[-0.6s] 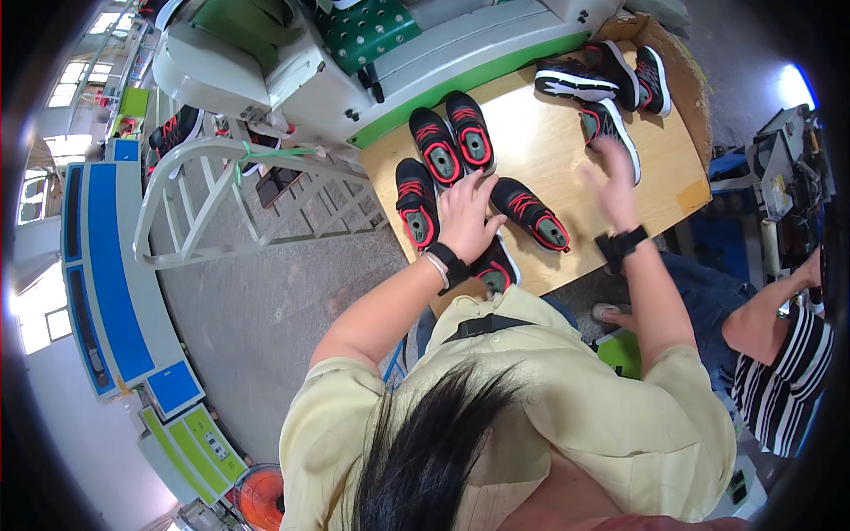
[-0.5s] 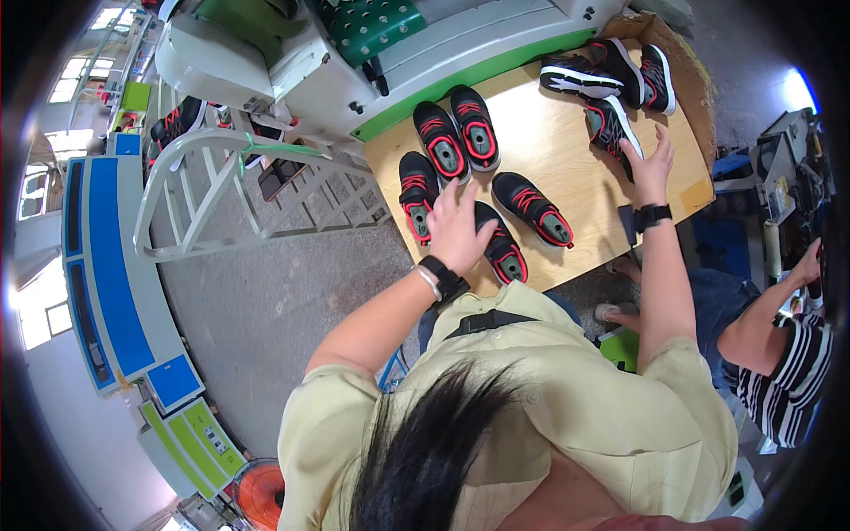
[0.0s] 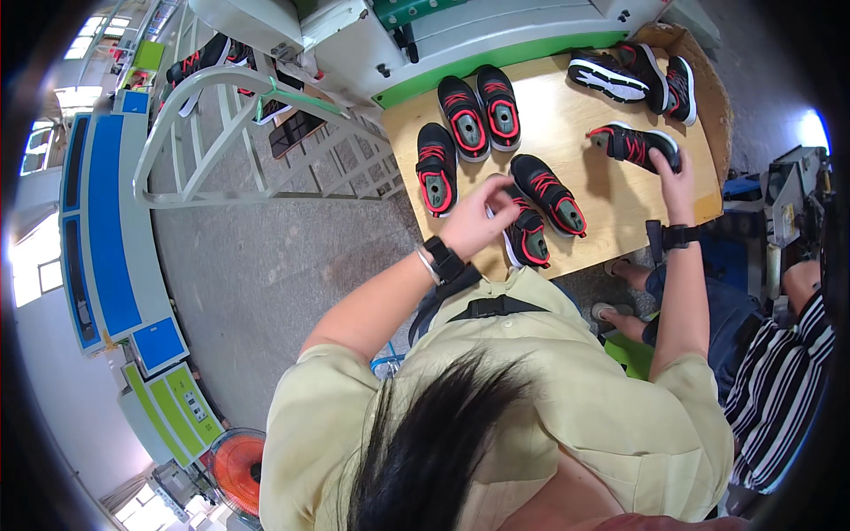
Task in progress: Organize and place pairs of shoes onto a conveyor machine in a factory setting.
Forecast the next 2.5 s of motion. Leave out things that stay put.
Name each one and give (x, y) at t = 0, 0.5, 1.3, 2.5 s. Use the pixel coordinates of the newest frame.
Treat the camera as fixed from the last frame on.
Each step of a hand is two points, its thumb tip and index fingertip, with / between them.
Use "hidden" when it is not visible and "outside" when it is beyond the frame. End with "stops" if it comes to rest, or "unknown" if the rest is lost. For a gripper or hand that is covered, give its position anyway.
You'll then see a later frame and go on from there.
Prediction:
black sneaker with red laces: (637, 146) (550, 139) (566, 204) (550, 217)
black sneaker with red laces: (436, 169) (436, 169) (422, 147) (428, 126)
black sneaker with red laces: hidden hidden (648, 117) (549, 116)
left hand: (518, 215)/(510, 180) (561, 206)/(524, 142) (446, 152)/(407, 143) (533, 96)/(510, 93)
right hand: (649, 151)/(660, 145) (552, 177)/(578, 125) (563, 243)/(585, 205) (559, 130)/(564, 113)

